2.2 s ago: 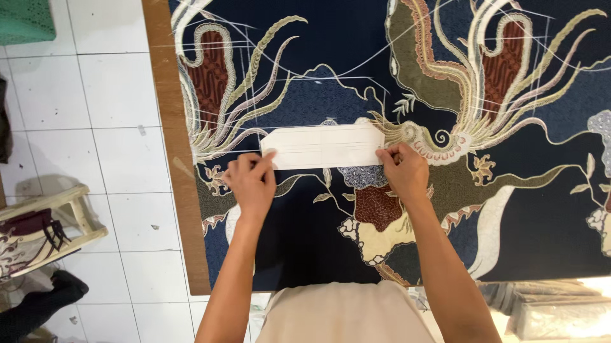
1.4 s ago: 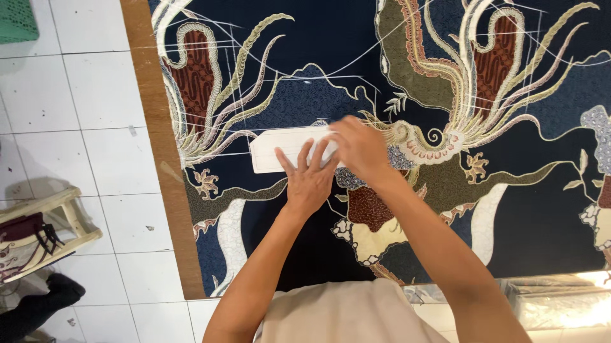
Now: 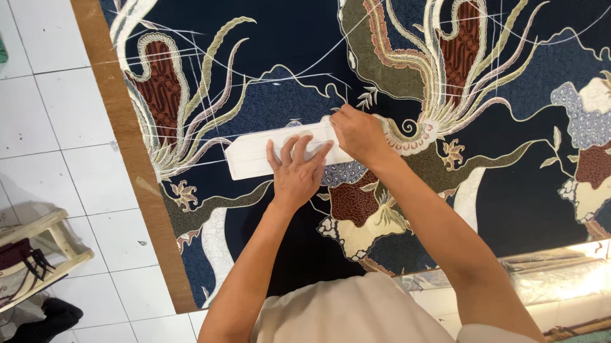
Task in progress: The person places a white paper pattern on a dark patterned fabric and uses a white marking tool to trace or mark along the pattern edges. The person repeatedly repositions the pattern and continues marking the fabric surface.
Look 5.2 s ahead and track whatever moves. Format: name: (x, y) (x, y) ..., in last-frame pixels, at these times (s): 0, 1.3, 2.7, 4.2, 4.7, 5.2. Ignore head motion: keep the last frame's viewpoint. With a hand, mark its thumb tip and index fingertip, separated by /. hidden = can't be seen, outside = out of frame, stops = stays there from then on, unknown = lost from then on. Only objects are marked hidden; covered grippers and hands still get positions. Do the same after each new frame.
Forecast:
white paper pattern: (285, 151) (295, 147) (317, 148) (330, 162) (328, 159) (325, 158)
white tailor's chalk: hidden (311, 172) (359, 168) hidden hidden (261, 153)
left hand: (323, 162)/(331, 145) (263, 166)/(278, 148) (269, 161)/(296, 154) (342, 189)/(333, 167) (344, 190)/(333, 165) (343, 189)/(330, 158)
right hand: (336, 125)/(338, 125) (322, 179)/(315, 173) (373, 175)/(362, 169) (289, 148)/(285, 146) (284, 146)/(275, 146) (264, 157)/(265, 154)

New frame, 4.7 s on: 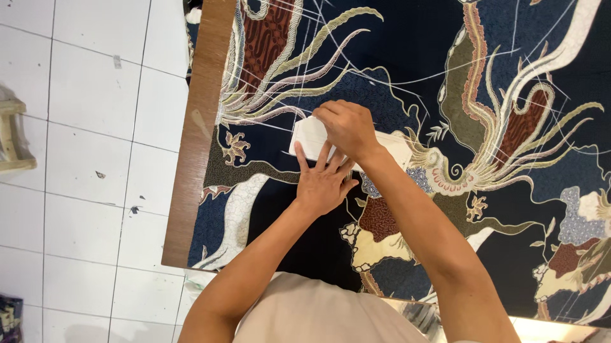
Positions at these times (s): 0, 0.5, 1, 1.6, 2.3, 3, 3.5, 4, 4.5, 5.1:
white paper pattern: (351, 148) (350, 146) (350, 146) (340, 157) (287, 259) (286, 256) (288, 255) (284, 260) (280, 310) (267, 325)
white tailor's chalk: hidden (299, 115) (331, 137) (363, 160) (384, 197) (348, 92) (341, 99) (370, 204) hidden hidden
left hand: (357, 182)/(353, 155) (355, 181)/(355, 147) (359, 179)/(357, 147) (310, 159)/(301, 131) (245, 258)/(249, 251) (247, 252)/(252, 246) (247, 250)/(252, 246) (234, 257)/(241, 250) (228, 305)/(233, 294) (209, 323)/(215, 313)
right hand: (324, 118)/(317, 114) (301, 120)/(302, 117) (286, 152)/(286, 156) (372, 230)/(368, 234) (376, 200)/(380, 192) (347, 94)/(348, 86) (347, 103)/(343, 97) (370, 194)/(363, 198) (328, 298)/(327, 295) (316, 342)/outside

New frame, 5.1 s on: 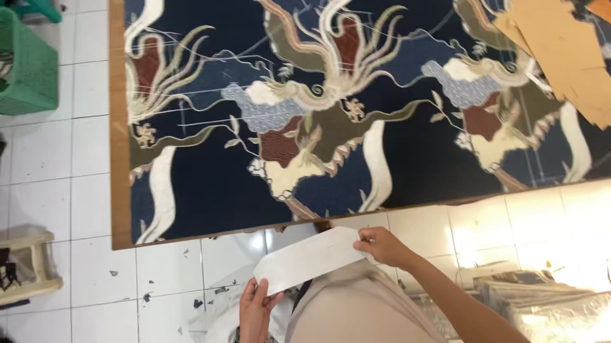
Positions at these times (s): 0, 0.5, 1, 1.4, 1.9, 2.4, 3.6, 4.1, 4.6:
white paper pattern: (311, 259) (394, 203) (444, 115) (416, 51) (403, 52) (400, 54) (399, 69) (401, 65) (404, 62)
left hand: (263, 282)/(268, 280) (338, 218)/(339, 221) (392, 135)/(389, 136) (371, 66)/(367, 71) (364, 65)/(358, 71) (357, 66)/(352, 71) (367, 65)/(359, 68) (369, 65)/(360, 68) (372, 75)/(365, 75)
right hand: (355, 247)/(364, 252) (448, 195)/(452, 203) (498, 107)/(497, 113) (466, 47)/(468, 52) (444, 49)/(449, 54) (439, 56)/(444, 59) (433, 83)/(442, 87) (442, 80)/(449, 83) (477, 59)/(473, 63)

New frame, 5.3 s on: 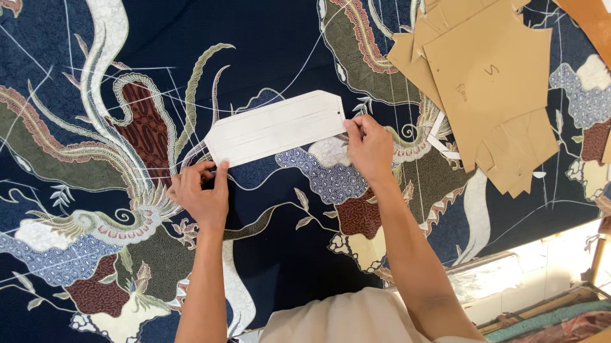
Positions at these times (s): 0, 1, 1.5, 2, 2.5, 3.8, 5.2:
white paper pattern: (276, 129) (274, 132) (274, 131) (270, 133) (279, 131) (281, 127) (291, 131)
white tailor's chalk: hidden hidden hidden (383, 133) (405, 143) hidden (374, 136)
left hand: (227, 163)/(212, 167) (221, 164)/(212, 171) (221, 164)/(212, 170) (236, 169)/(220, 160) (316, 158)/(309, 130) (311, 157)/(303, 128) (322, 161)/(320, 135)
right hand: (345, 123)/(348, 129) (339, 129)/(348, 134) (339, 128)/(348, 134) (364, 127)/(373, 115) (397, 141)/(401, 131) (366, 125)/(365, 126) (358, 129)/(364, 133)

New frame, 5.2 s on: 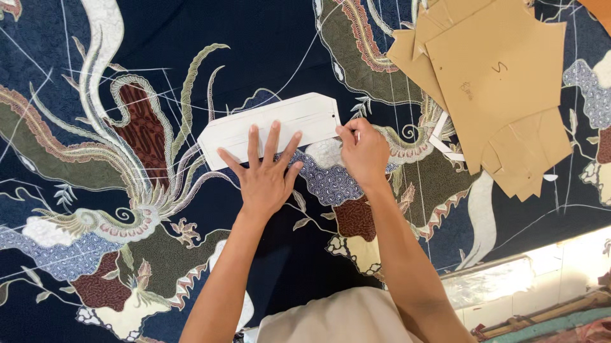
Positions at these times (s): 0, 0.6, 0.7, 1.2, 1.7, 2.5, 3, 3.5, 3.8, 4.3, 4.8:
white tailor's chalk: (356, 136) (356, 136) (355, 135) (361, 129) (363, 134) (368, 134) (382, 130) hidden hidden hidden hidden
left hand: (301, 161)/(298, 135) (300, 162)/(296, 134) (300, 163)/(296, 134) (300, 165)/(296, 136) (300, 164)/(295, 135) (304, 161)/(298, 133) (302, 160)/(296, 131) (301, 161)/(293, 138) (299, 163)/(291, 137) (294, 162)/(285, 142) (298, 159)/(291, 130)
right hand: (339, 129)/(346, 133) (336, 130)/(344, 134) (337, 130)/(347, 130) (360, 132)/(361, 121) (358, 135)/(357, 130) (361, 136)/(360, 131) (374, 132)/(374, 126) (269, 118)/(265, 109) (253, 115)/(245, 106) (209, 110)/(201, 108) (295, 95)/(290, 94)

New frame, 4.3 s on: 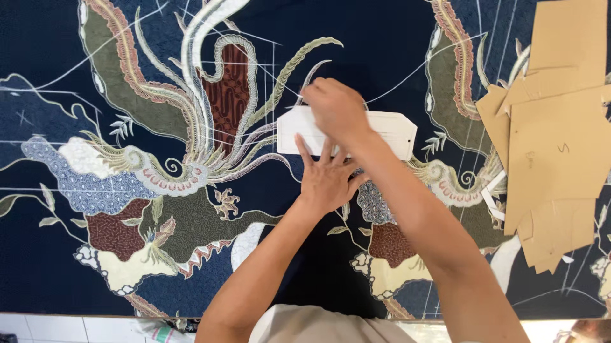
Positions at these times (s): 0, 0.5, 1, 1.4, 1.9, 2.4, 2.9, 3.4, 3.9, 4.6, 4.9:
white tailor's chalk: hidden hidden hidden (436, 132) (421, 164) (345, 160) (355, 161) (365, 162) (268, 153) hidden hidden
left hand: (367, 174)/(360, 152) (374, 172)/(375, 143) (374, 174)/(376, 142) (373, 175)/(374, 143) (374, 170)/(376, 141) (320, 149)/(342, 138) (319, 150)/(343, 139) (288, 133)/(325, 129) (293, 128)/(320, 130) (350, 171)/(342, 149) (352, 177)/(346, 156)
right hand: (307, 101)/(301, 96) (391, 113)/(386, 111) (406, 111)/(406, 111) (430, 132)/(432, 126) (413, 154)/(414, 156) (358, 169)/(350, 159) (413, 165)/(406, 158) (376, 168)/(368, 161) (281, 158)/(275, 154) (310, 114)/(302, 109) (295, 122)/(284, 117)

